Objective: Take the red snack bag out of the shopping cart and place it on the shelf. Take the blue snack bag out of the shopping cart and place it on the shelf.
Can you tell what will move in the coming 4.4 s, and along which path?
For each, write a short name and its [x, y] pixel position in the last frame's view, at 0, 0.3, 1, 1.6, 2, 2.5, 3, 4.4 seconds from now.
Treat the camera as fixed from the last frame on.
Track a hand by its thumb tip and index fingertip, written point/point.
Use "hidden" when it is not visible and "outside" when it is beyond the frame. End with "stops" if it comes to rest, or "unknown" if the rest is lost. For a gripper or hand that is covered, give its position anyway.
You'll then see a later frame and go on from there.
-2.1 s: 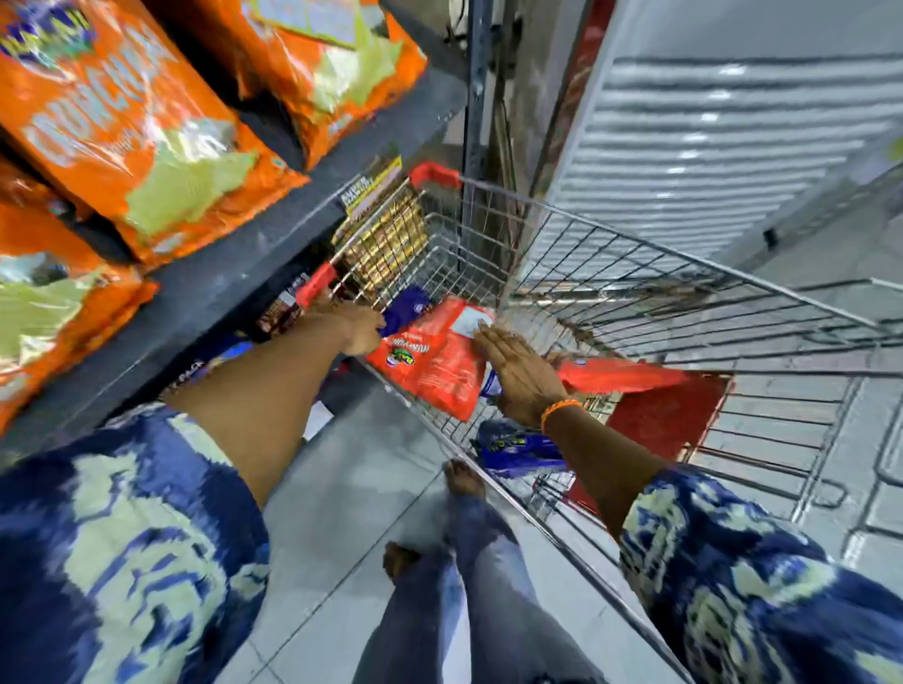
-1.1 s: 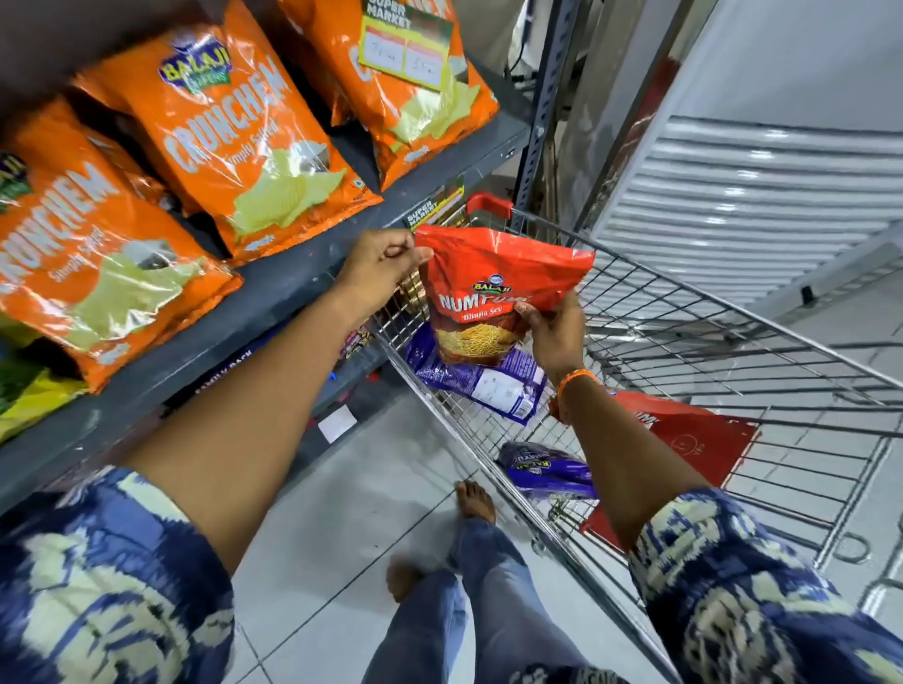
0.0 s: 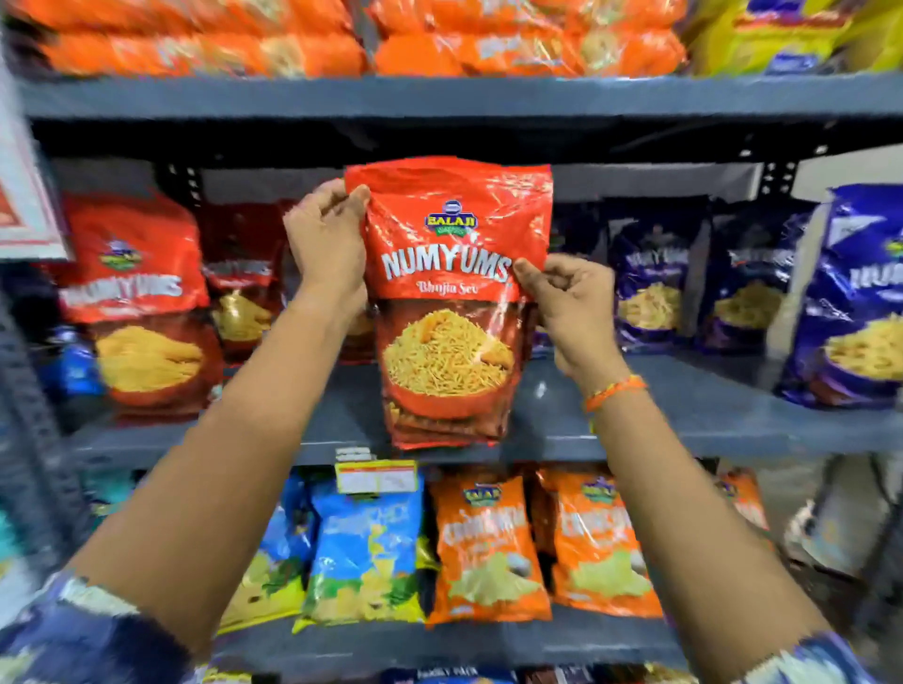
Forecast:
red Numyums snack bag: [449, 300] [356, 277] [352, 306] [379, 295] stops
left hand: [362, 197]/[363, 189] [293, 198]/[288, 191] [288, 239]/[279, 229] [483, 316]/[472, 288] [733, 556]/[745, 525] outside outside [872, 637]/[867, 643]
right hand: [506, 267]/[501, 276] [412, 257]/[410, 260] [401, 291]/[403, 290] [603, 386]/[610, 348] [884, 683]/[890, 638] outside outside outside

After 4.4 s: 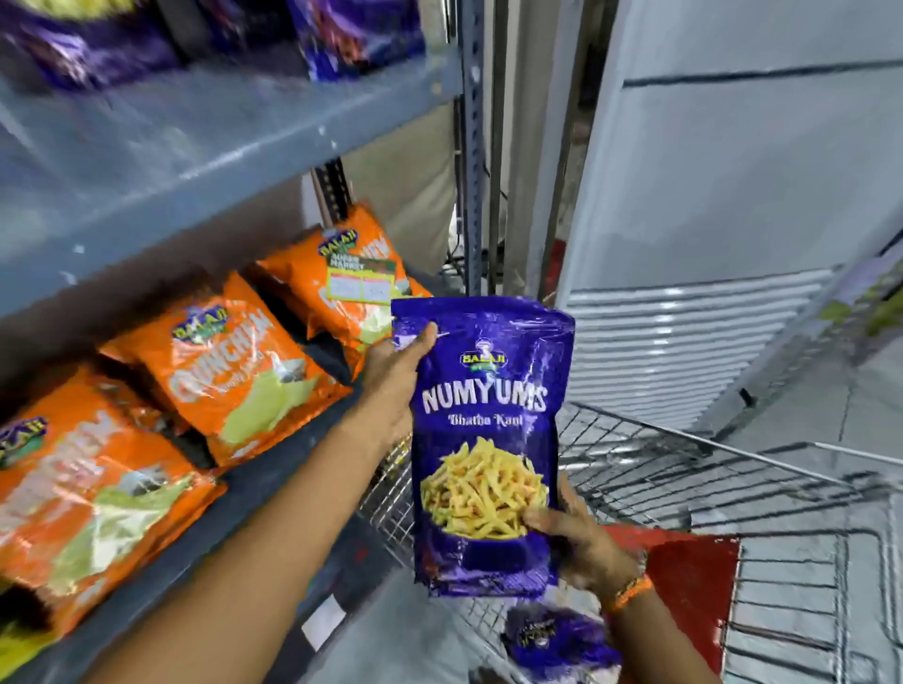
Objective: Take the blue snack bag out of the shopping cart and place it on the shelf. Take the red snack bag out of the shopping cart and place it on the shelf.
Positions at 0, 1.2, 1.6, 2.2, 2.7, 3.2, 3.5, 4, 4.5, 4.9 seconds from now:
red Numyums snack bag: [628, 539] [628, 539] [628, 539] [628, 539] [628, 539] [628, 539] [608, 542] [580, 506] [446, 394] outside
right hand: [518, 537]/[494, 473] outside outside [132, 157]/[188, 28] [656, 446]/[657, 368] [675, 558]/[663, 535] [650, 538]/[645, 521] [632, 475]/[627, 468] [527, 291]/[527, 287] unknown

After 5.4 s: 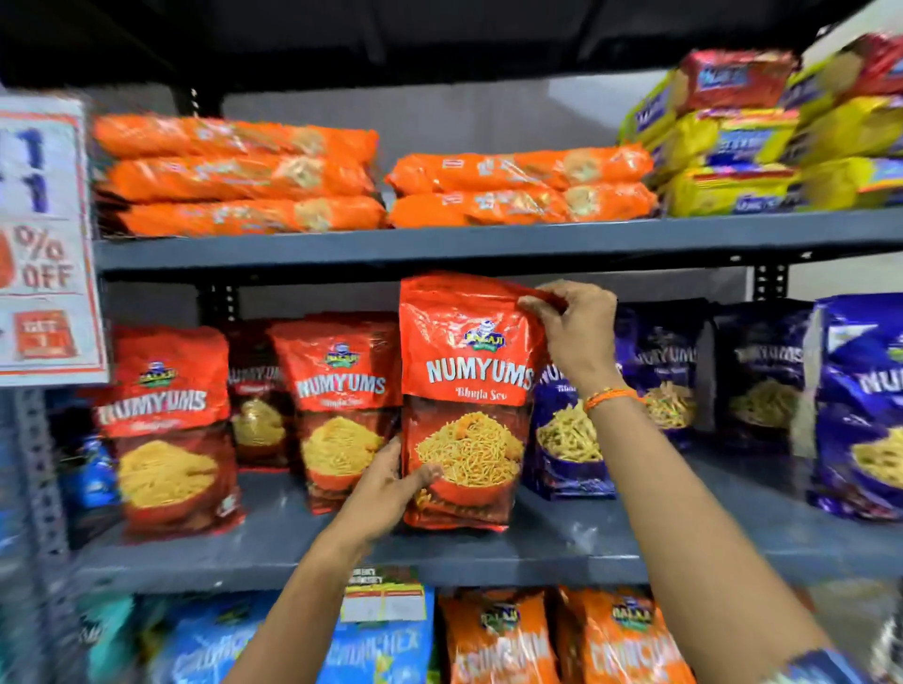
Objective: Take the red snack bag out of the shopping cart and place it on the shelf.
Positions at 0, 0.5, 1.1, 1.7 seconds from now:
left hand: [442, 465]/[443, 438] [446, 471]/[440, 443] [453, 506]/[432, 468] outside
right hand: [521, 300]/[527, 299] [495, 320]/[503, 309] [661, 415]/[659, 358] outside

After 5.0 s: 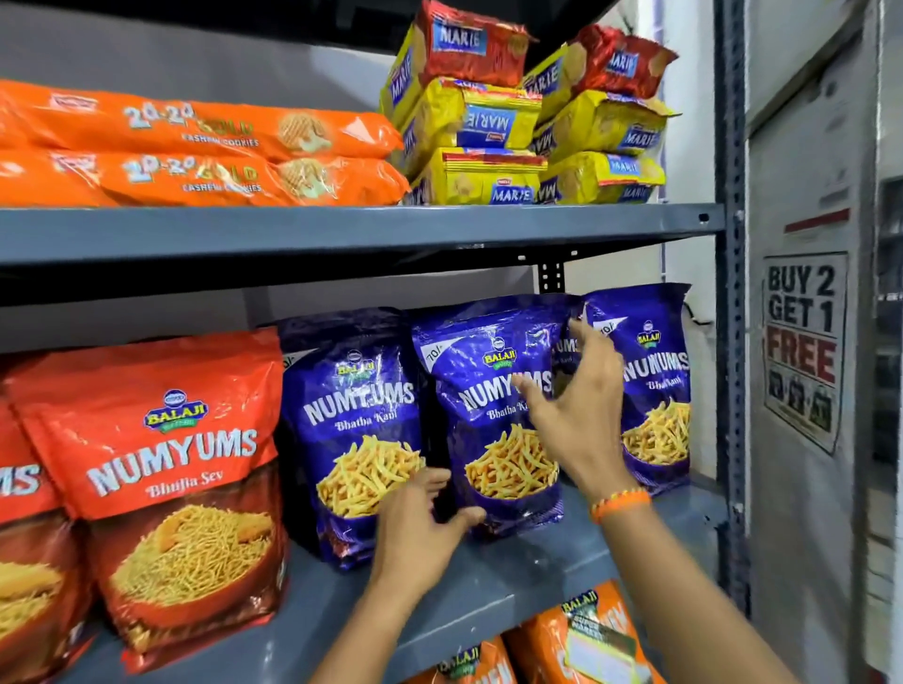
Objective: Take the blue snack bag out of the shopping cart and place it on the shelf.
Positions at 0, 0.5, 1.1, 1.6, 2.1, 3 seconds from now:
red Numyums snack bag: [28, 543] [28, 543] [28, 543] [28, 543] outside outside
blue Numyums snack bag: [361, 444] [362, 439] [375, 465] [354, 475] [342, 479] [342, 479]
red Numyums snack bag: [176, 494] [176, 494] [176, 494] [176, 494] [136, 505] [171, 496]
blue Numyums snack bag: [498, 419] [499, 414] [525, 416] [516, 419] [498, 440] [498, 440]
left hand: [475, 516]/[449, 490] [400, 520]/[307, 485] [403, 553]/[333, 529] [371, 578]/[304, 523] outside outside
right hand: [510, 390]/[569, 339] [464, 511]/[561, 421] [491, 519]/[586, 426] [480, 515]/[582, 425] outside/[250, 507] [52, 665]/[241, 501]

